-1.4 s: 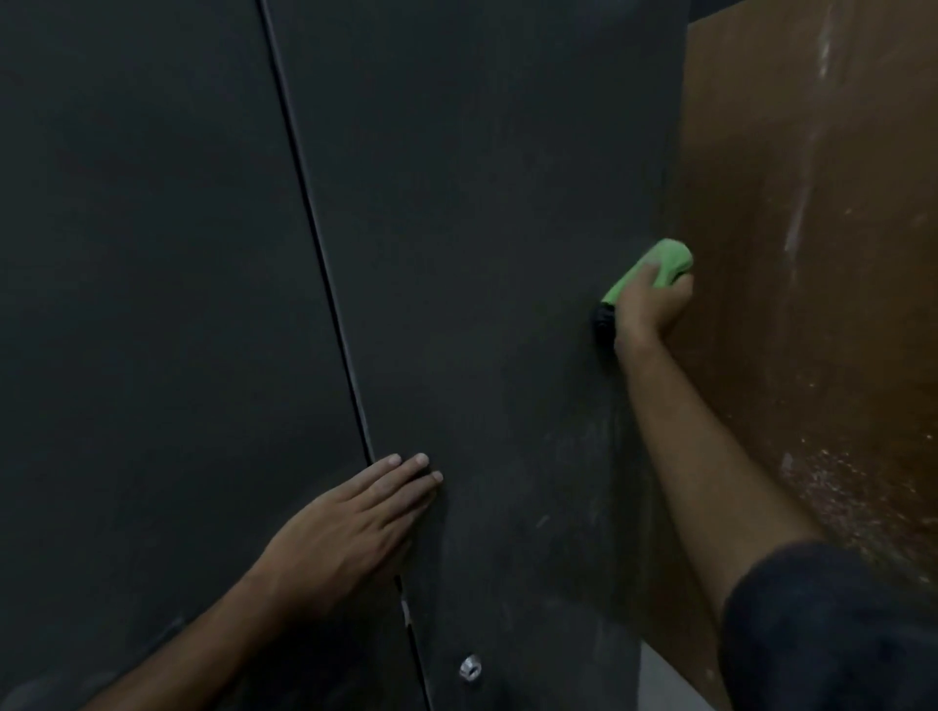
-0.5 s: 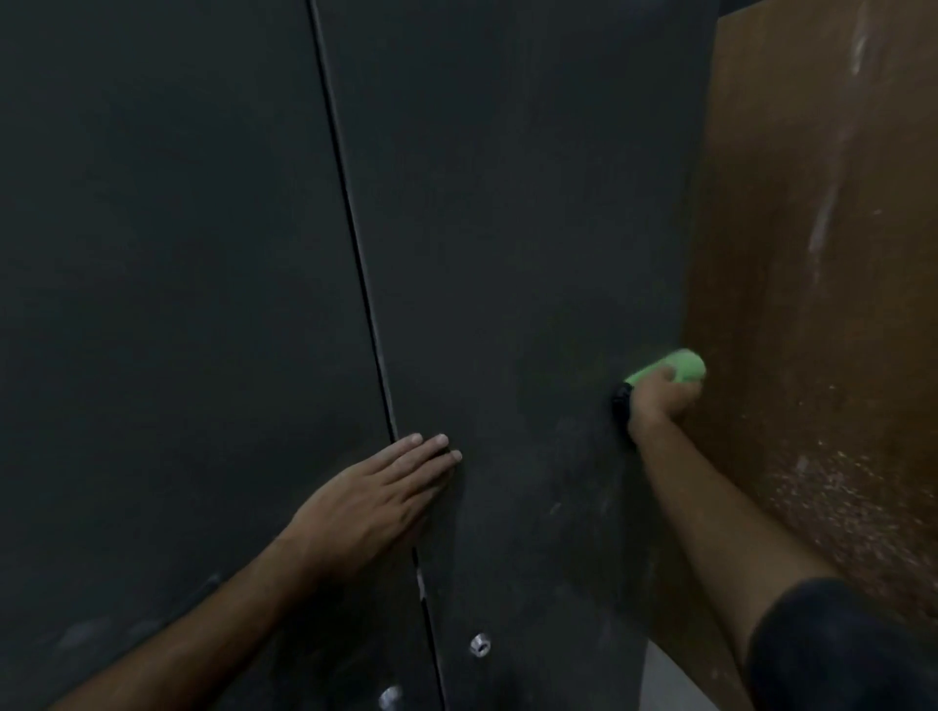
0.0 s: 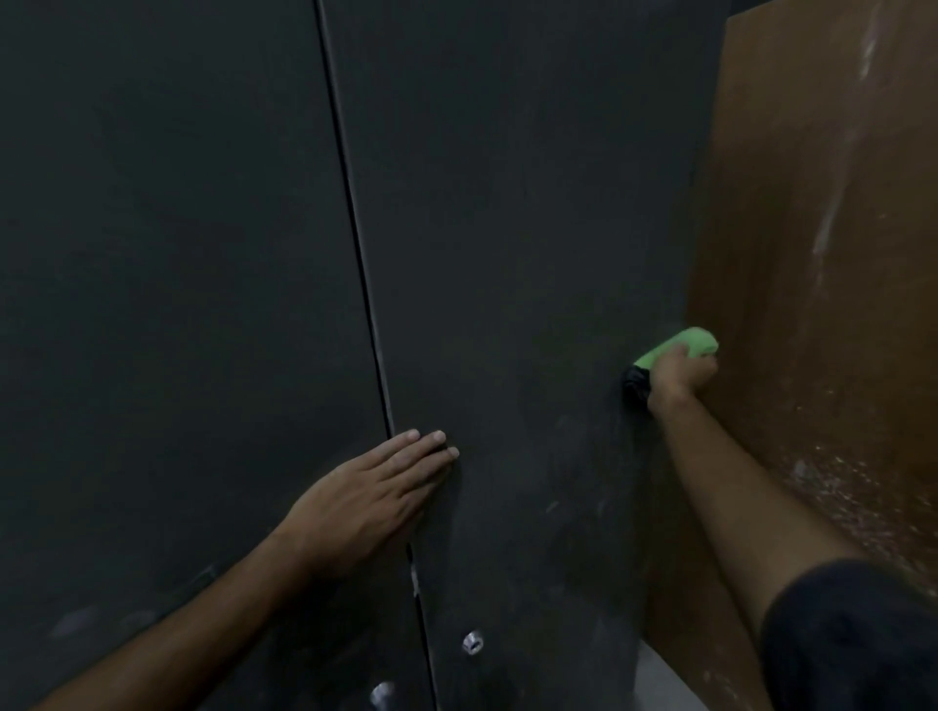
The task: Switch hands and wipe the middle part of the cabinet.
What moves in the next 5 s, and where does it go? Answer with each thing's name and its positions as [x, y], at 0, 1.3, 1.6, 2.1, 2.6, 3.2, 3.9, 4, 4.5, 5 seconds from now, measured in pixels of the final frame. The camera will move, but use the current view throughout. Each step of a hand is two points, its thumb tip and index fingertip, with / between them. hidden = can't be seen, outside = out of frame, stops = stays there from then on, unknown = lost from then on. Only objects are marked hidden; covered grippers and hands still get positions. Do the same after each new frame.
green and black cleaning cloth: [670, 353] [647, 334] [651, 370] [645, 370] [627, 393] [622, 395] [654, 433] [651, 406] [578, 436] [515, 477]
right hand: [681, 347]/[695, 357] [662, 325]/[669, 331] [663, 365]/[676, 371] [638, 399]/[652, 375] [629, 406]/[643, 385] [619, 390]/[631, 391] [666, 435]/[673, 440] [657, 402]/[664, 405] [576, 440]/[586, 440] [533, 502]/[531, 479]

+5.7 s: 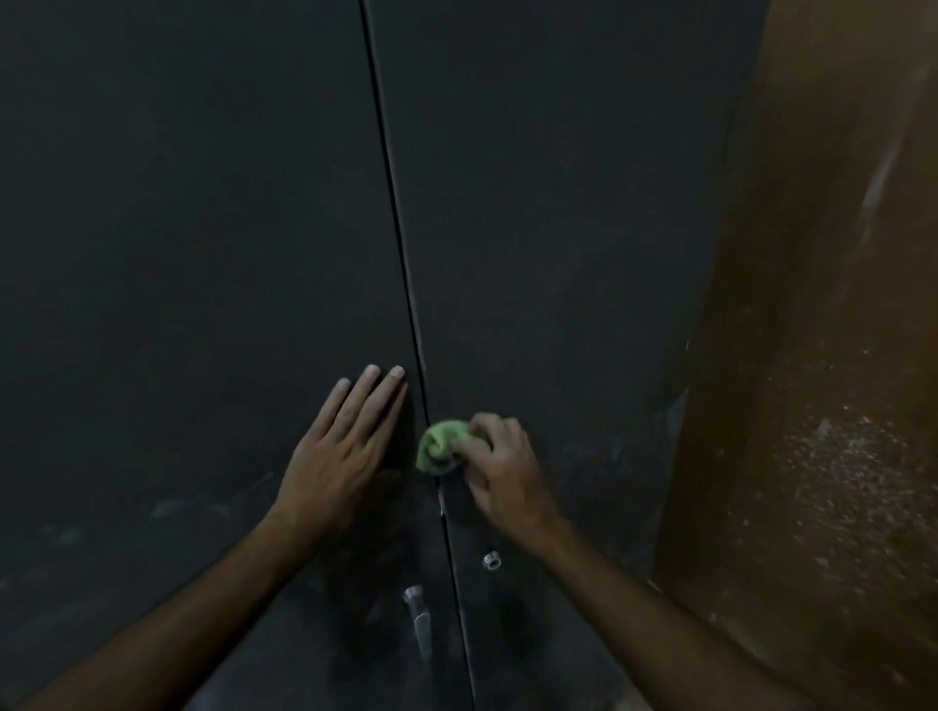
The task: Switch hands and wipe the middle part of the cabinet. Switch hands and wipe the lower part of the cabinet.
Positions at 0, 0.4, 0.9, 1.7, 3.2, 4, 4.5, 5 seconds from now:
green and black cleaning cloth: [447, 447] [460, 434] [660, 338] [638, 392] [403, 432] [364, 498] [256, 556] [40, 595]
left hand: [387, 459]/[390, 377] [396, 455]/[397, 383] [495, 450]/[441, 388] [497, 449]/[441, 388] [410, 426]/[358, 445] [376, 487]/[337, 510] [264, 544]/[222, 574] [45, 581]/[3, 624]
right hand: [476, 469]/[454, 443] [488, 447]/[460, 428] [676, 365]/[672, 336] [659, 409]/[648, 390] [471, 359]/[452, 352] [408, 387]/[376, 383] [391, 390]/[366, 381] [365, 420]/[339, 406]

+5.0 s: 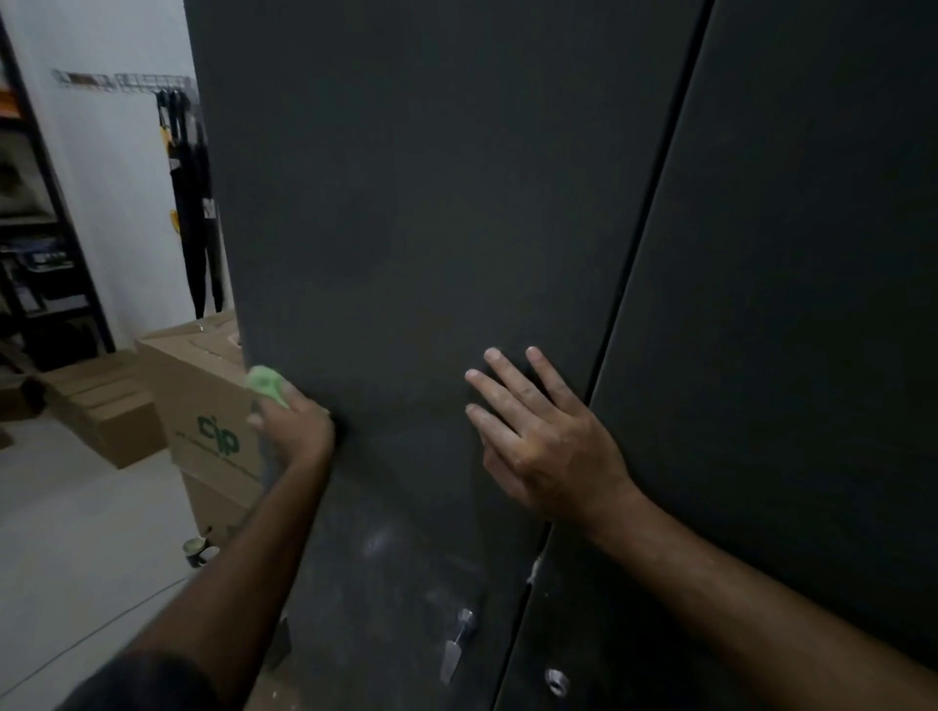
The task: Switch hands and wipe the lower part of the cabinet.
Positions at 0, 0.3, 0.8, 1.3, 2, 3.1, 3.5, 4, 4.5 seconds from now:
green and black cleaning cloth: [278, 391] [306, 418] [246, 390] [259, 405] [294, 482] [433, 555] [477, 569] [473, 586] [578, 579]
left hand: [280, 385]/[262, 393] [311, 414]/[298, 422] [244, 390]/[239, 403] [259, 410]/[246, 420] [277, 467]/[280, 486] [428, 555]/[420, 555] [478, 571]/[470, 576] [476, 582]/[460, 581] [590, 587]/[560, 569]
right hand: [490, 431]/[480, 403] [488, 433]/[481, 406] [488, 432]/[483, 408] [489, 433]/[488, 414] [487, 430]/[489, 416] [487, 428]/[493, 421] [489, 433]/[495, 428] [582, 508]/[566, 481] [784, 656]/[752, 611]

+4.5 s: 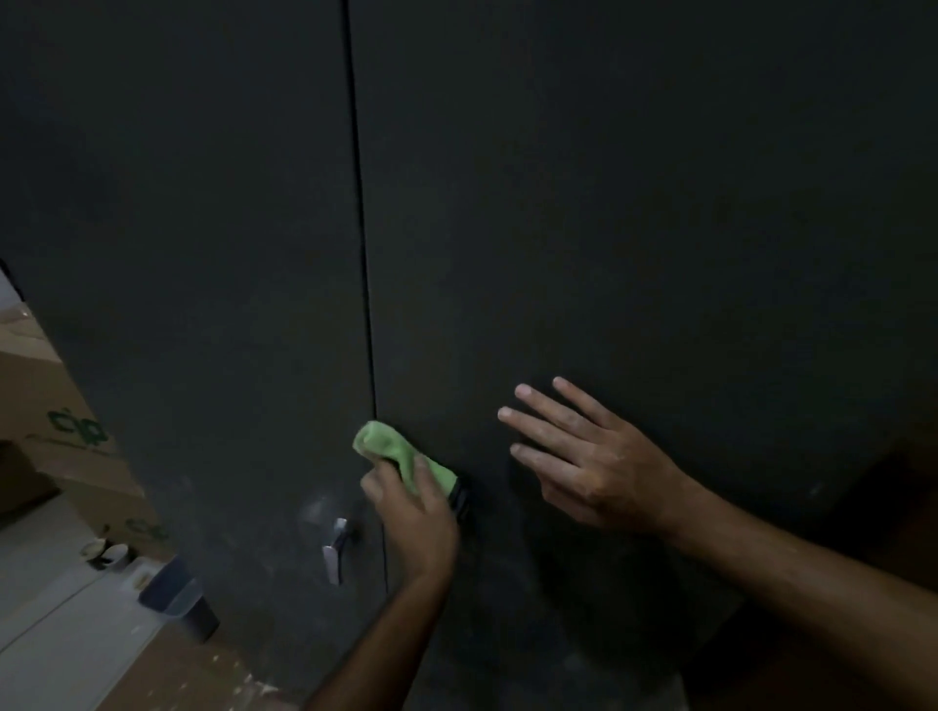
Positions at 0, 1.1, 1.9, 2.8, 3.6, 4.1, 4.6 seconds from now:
green and black cleaning cloth: [406, 459] [446, 469] [497, 510] [601, 518] [656, 569] [645, 581] [558, 588]
left hand: [413, 461]/[393, 456] [455, 471]/[432, 477] [508, 508]/[478, 520] [618, 515]/[576, 517] [676, 575]/[639, 581] [663, 590]/[644, 595] [572, 591]/[566, 602]
right hand: [540, 469]/[518, 443] [601, 488]/[577, 464] [742, 488]/[715, 469] [762, 478]/[736, 467] [765, 481]/[736, 470] [759, 481]/[730, 468] [750, 483]/[722, 466]

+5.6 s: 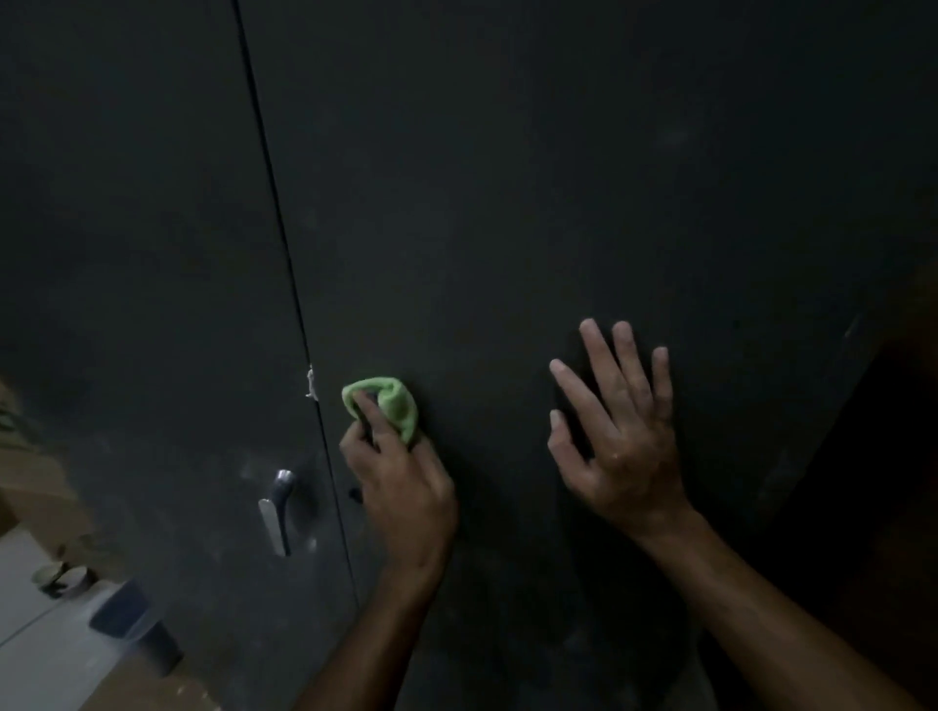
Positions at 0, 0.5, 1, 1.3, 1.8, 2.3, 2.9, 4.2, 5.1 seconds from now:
green and black cleaning cloth: [383, 409] [465, 449] [303, 524] [342, 481] [403, 516] [370, 500] [306, 453] [273, 541] [231, 512]
left hand: [419, 438]/[350, 393] [476, 486]/[441, 433] [325, 530]/[277, 513] [369, 501]/[348, 453] [411, 545]/[408, 513] [378, 513]/[364, 479] [323, 468]/[299, 438] [289, 559]/[275, 525] [197, 529]/[205, 504]
right hand: [561, 405]/[560, 356] [540, 449]/[549, 409] [537, 459]/[547, 420] [539, 458]/[547, 422] [537, 461]/[548, 426] [538, 459]/[548, 424] [536, 465]/[546, 430] [422, 528]/[419, 499] [424, 530]/[419, 505]

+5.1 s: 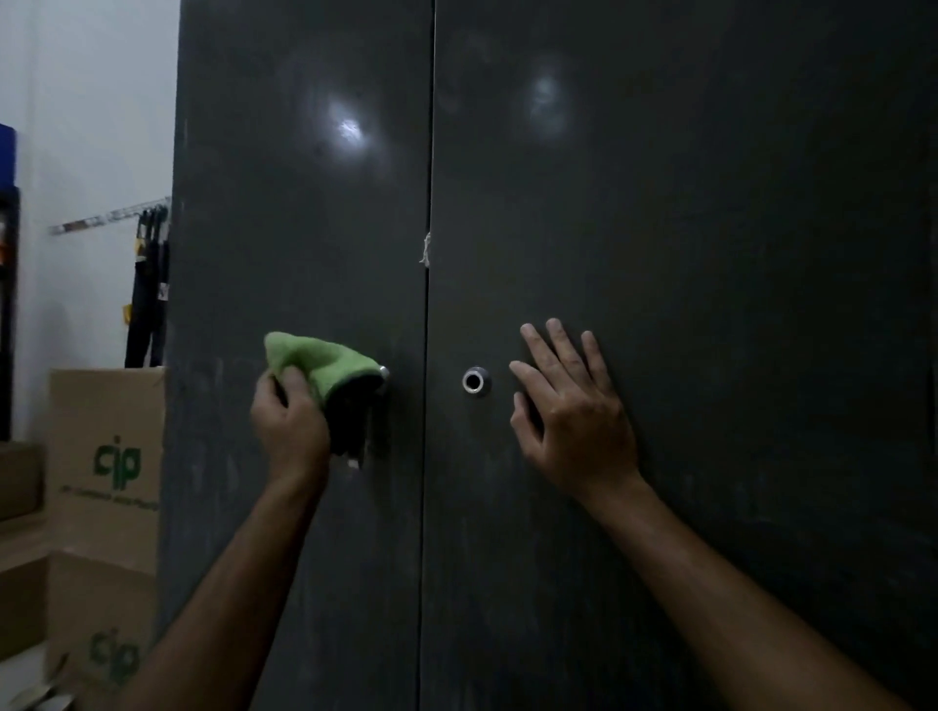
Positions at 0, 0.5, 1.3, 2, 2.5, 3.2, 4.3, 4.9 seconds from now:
green and black cleaning cloth: [325, 375] [358, 388] [323, 377] [356, 362] [390, 358] [394, 457] [403, 478] [337, 424]
left hand: [294, 369]/[304, 363] [367, 380]/[345, 357] [303, 350]/[304, 336] [345, 381]/[347, 362] [404, 350]/[406, 330] [392, 484]/[384, 452] [471, 493]/[402, 458] [345, 456]/[346, 409]

